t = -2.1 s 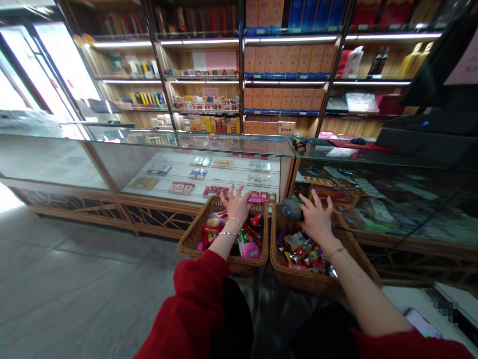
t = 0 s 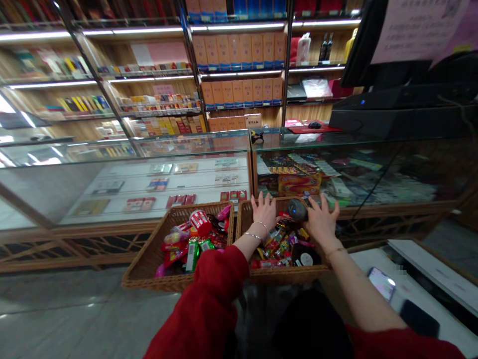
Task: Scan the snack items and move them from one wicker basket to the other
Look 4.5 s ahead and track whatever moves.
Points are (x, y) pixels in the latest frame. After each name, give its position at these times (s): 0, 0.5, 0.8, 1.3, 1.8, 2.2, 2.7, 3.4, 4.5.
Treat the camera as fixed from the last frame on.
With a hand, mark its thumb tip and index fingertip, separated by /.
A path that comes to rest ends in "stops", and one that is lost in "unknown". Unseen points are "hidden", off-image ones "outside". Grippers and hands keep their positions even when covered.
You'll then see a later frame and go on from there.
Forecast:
grey handheld barcode scanner: (297, 210) (300, 211) (301, 210) (300, 211) (298, 213) (298, 213) (297, 210) (274, 207) (270, 210)
black snack pack with round white label: hidden hidden hidden hidden (272, 230) (274, 230) (275, 219) (254, 200) (253, 203)
left hand: (282, 218)/(276, 199) (289, 224)/(284, 209) (287, 222)/(288, 219) (277, 220)/(279, 221) (268, 248)/(268, 217) (274, 248)/(272, 220) (271, 234)/(272, 207) (253, 212)/(251, 187) (253, 216)/(251, 189)
right hand: (307, 219)/(304, 212) (311, 221)/(308, 215) (310, 220)/(307, 214) (310, 221)/(307, 215) (309, 222)/(305, 215) (309, 222)/(304, 215) (307, 220)/(303, 213) (285, 215)/(279, 208) (282, 217)/(276, 210)

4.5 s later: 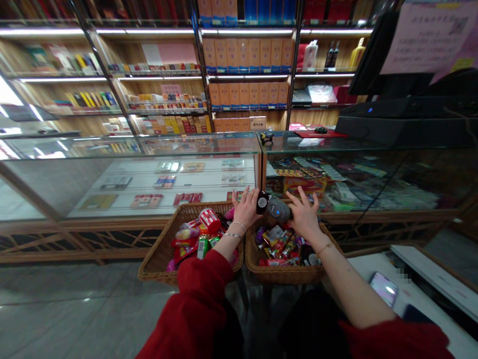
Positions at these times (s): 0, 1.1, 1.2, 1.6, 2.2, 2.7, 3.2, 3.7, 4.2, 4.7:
grey handheld barcode scanner: (279, 209) (280, 209) (279, 209) (276, 207) (262, 206) (258, 207) (259, 208) (270, 208) (284, 209) (294, 211)
black snack pack with round white label: (263, 202) (263, 201) (263, 201) (258, 200) (236, 202) (220, 218) (210, 249) stops
left hand: (261, 215)/(260, 189) (263, 215)/(261, 189) (263, 215)/(261, 188) (258, 213)/(254, 188) (238, 214)/(229, 190) (221, 232)/(213, 203) (222, 236)/(209, 205) (240, 228)/(227, 198) (266, 227)/(256, 196) (280, 231)/(274, 203)
right hand: (291, 217)/(285, 210) (291, 216)/(285, 209) (291, 215)/(285, 208) (289, 215)/(281, 205) (276, 213)/(268, 205) (271, 213)/(263, 206) (270, 213)/(263, 207) (281, 215)/(274, 206) (295, 216)/(290, 210) (307, 217)/(301, 211)

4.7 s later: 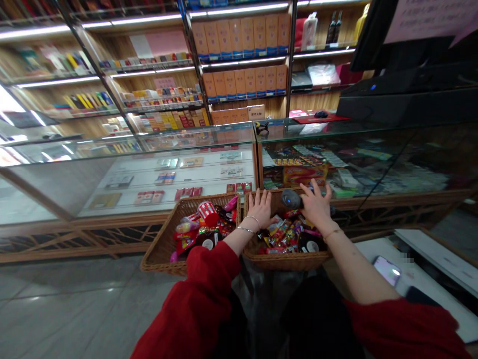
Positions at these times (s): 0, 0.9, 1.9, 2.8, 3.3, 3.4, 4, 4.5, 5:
grey handheld barcode scanner: (291, 200) (295, 203) (298, 202) (298, 202) (297, 200) (296, 200) (281, 199) (273, 202) (273, 202)
dark red snack packet with white label: hidden (279, 220) hidden (283, 220) (275, 200) (272, 197) (256, 194) stops
left hand: (278, 221)/(271, 194) (276, 235)/(272, 219) unknown
right hand: (304, 206)/(298, 200) (307, 207)/(302, 204) (309, 208)/(305, 203) (309, 209)/(305, 203) (308, 208)/(303, 201) (307, 208)/(302, 201) (293, 205)/(287, 199) (285, 208)/(279, 202) (285, 208)/(279, 202)

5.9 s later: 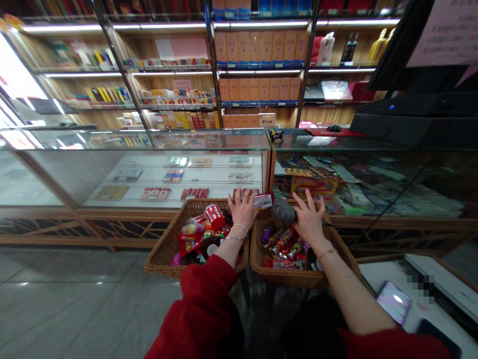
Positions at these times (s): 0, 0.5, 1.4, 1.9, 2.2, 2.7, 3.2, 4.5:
grey handheld barcode scanner: (284, 211) (286, 208) (274, 207) (274, 208) (275, 207) (285, 208) (298, 210) (306, 215)
dark red snack packet with white label: (262, 201) (263, 198) (230, 208) (226, 229) (230, 236) stops
left hand: (255, 211)/(256, 194) (256, 210)/(256, 192) (231, 215)/(224, 202) (217, 237)/(221, 217) (224, 237)/(224, 205) (243, 229)/(236, 202) (272, 230)/(265, 202) (288, 246)/(282, 234)
right hand: (297, 220)/(289, 211) (298, 217)/(290, 208) (287, 215)/(279, 205) (285, 215)/(278, 206) (287, 215)/(281, 206) (296, 216)/(291, 206) (310, 218)/(304, 210) (318, 223)/(314, 217)

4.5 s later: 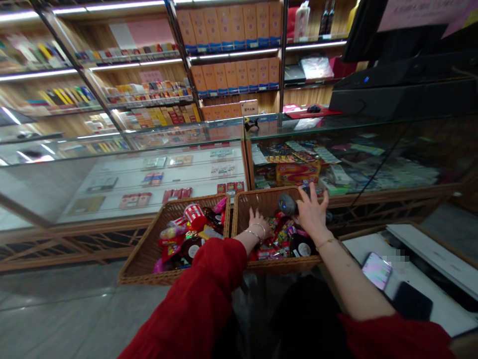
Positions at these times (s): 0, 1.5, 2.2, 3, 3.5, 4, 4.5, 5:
grey handheld barcode scanner: (288, 204) (289, 201) (286, 199) (271, 205) (270, 207) (270, 208) (270, 208) (271, 203)
clear candy tube with gold wrapping: (270, 223) (269, 213) (255, 201) (248, 198) stops
left hand: (274, 236)/(268, 225) (263, 214)/(259, 210) (249, 205)/(250, 198) (243, 206)/(242, 197) (244, 206)/(242, 199) (243, 206)/(242, 199) (244, 207)/(242, 200) (243, 204)/(241, 196)
right hand: (300, 211)/(295, 205) (301, 210)/(295, 202) (299, 207)/(293, 200) (284, 213)/(278, 206) (284, 214)/(277, 208) (284, 214)/(277, 208) (284, 214)/(277, 208) (284, 211)/(277, 202)

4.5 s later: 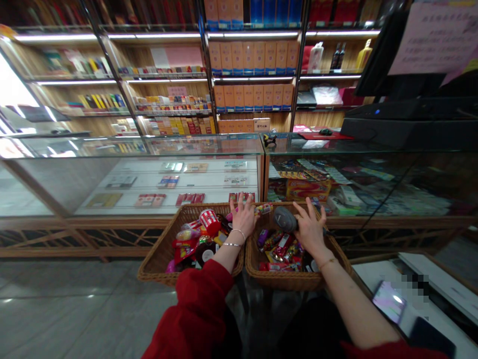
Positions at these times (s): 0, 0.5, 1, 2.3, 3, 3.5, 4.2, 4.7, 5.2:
grey handheld barcode scanner: (285, 219) (286, 215) (277, 213) (263, 211) (279, 210) (297, 212) (296, 218) stops
clear candy tube with gold wrapping: (263, 208) (264, 207) (249, 207) (163, 225) (179, 223) stops
left hand: (258, 216)/(256, 209) (258, 213)/(256, 205) (246, 213)/(244, 207) (196, 217)/(188, 207) (234, 211)/(226, 197) (270, 215)/(264, 198) (272, 230)/(268, 223) (270, 234)/(269, 233) (266, 241)/(265, 236)
right hand: (299, 227)/(291, 220) (298, 223)/(291, 214) (289, 221)/(281, 211) (275, 216)/(269, 209) (290, 217)/(285, 208) (309, 219)/(303, 212) (310, 222)/(305, 218) stops

